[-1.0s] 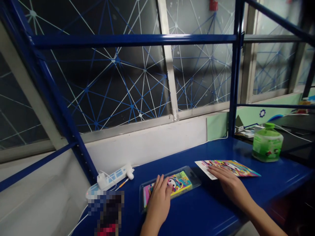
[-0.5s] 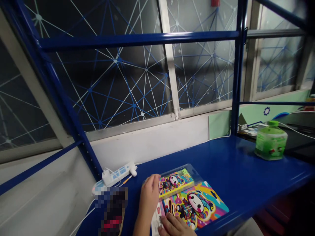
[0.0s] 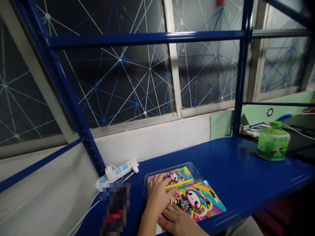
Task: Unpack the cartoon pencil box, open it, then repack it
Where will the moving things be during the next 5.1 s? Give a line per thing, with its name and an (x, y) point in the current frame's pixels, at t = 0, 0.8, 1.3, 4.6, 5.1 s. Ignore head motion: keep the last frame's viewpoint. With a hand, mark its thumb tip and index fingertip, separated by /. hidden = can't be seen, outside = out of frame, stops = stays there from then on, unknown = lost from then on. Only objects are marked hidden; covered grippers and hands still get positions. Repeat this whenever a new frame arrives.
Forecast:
cartoon pencil box: (171, 180) (168, 177) (168, 178) (182, 203) (178, 203)
printed cardboard backing card: (190, 206) (182, 208) stops
left hand: (174, 188)/(173, 179) (170, 181)/(173, 176) (160, 178)/(158, 171) (162, 228)/(149, 193) (157, 214)/(152, 198)
right hand: (162, 232)/(154, 220) (175, 182)/(175, 186) (178, 179)/(177, 169) (202, 178)/(204, 187) (202, 192)/(197, 182)

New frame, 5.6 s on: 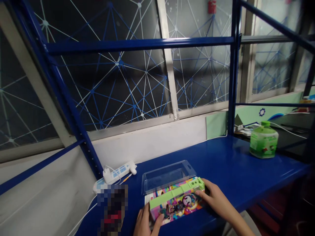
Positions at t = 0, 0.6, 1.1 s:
left hand: (157, 213)/(152, 203) (162, 222)/(154, 200) (160, 226)/(150, 197)
right hand: (196, 192)/(194, 183) (196, 186)/(197, 187) (189, 191)/(187, 184)

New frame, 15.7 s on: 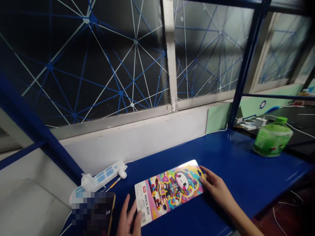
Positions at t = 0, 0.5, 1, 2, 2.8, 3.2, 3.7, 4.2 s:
cartoon pencil box: hidden hidden (172, 200) (168, 198) (168, 203) (171, 208) (175, 209) (169, 202)
printed cardboard backing card: (170, 190) (166, 193) (175, 205) (169, 205) (169, 203) (173, 216) (175, 216) (171, 207)
clear plastic blister tray: hidden hidden (172, 196) (168, 197) (169, 201) (171, 205) (175, 205) (170, 200)
left hand: (138, 207)/(127, 196) (137, 211)/(132, 202) (136, 215)/(132, 205) (144, 224)/(139, 207) outside/(139, 219) (139, 235)/(136, 213) outside/(140, 227) (138, 235)/(135, 223)
right hand: (200, 176)/(197, 168) (197, 184)/(199, 181) (202, 190)/(204, 189) (196, 205)/(191, 191) (205, 210)/(196, 193) (202, 211)/(197, 198) (207, 204)/(207, 196) (200, 190)/(205, 182)

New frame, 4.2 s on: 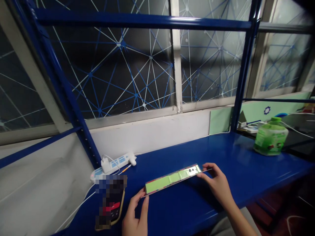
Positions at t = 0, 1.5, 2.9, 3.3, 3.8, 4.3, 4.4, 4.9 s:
cartoon pencil box: (172, 179) hidden (169, 182) (170, 179) (170, 177) (164, 173) (164, 172) (163, 167)
printed cardboard backing card: (174, 183) (173, 185) (201, 170) (194, 171) (205, 168) (211, 163) (216, 162) (189, 197)
clear plastic blister tray: (173, 178) hidden (169, 183) (170, 180) (171, 178) (165, 173) (165, 173) (164, 167)
left hand: (147, 198)/(144, 193) (146, 196)/(139, 184) (142, 198)/(143, 186) (178, 183)/(170, 169) (179, 186)/(168, 170) (166, 176)/(160, 166) (165, 175)/(160, 166) (165, 170)/(162, 163)
right hand: (199, 171)/(204, 167) (196, 173)/(195, 167) (191, 183)/(184, 173) (179, 188)/(173, 176) (197, 176)/(190, 172) (205, 169)/(193, 163) (210, 168)/(196, 162) (182, 218)/(169, 205)

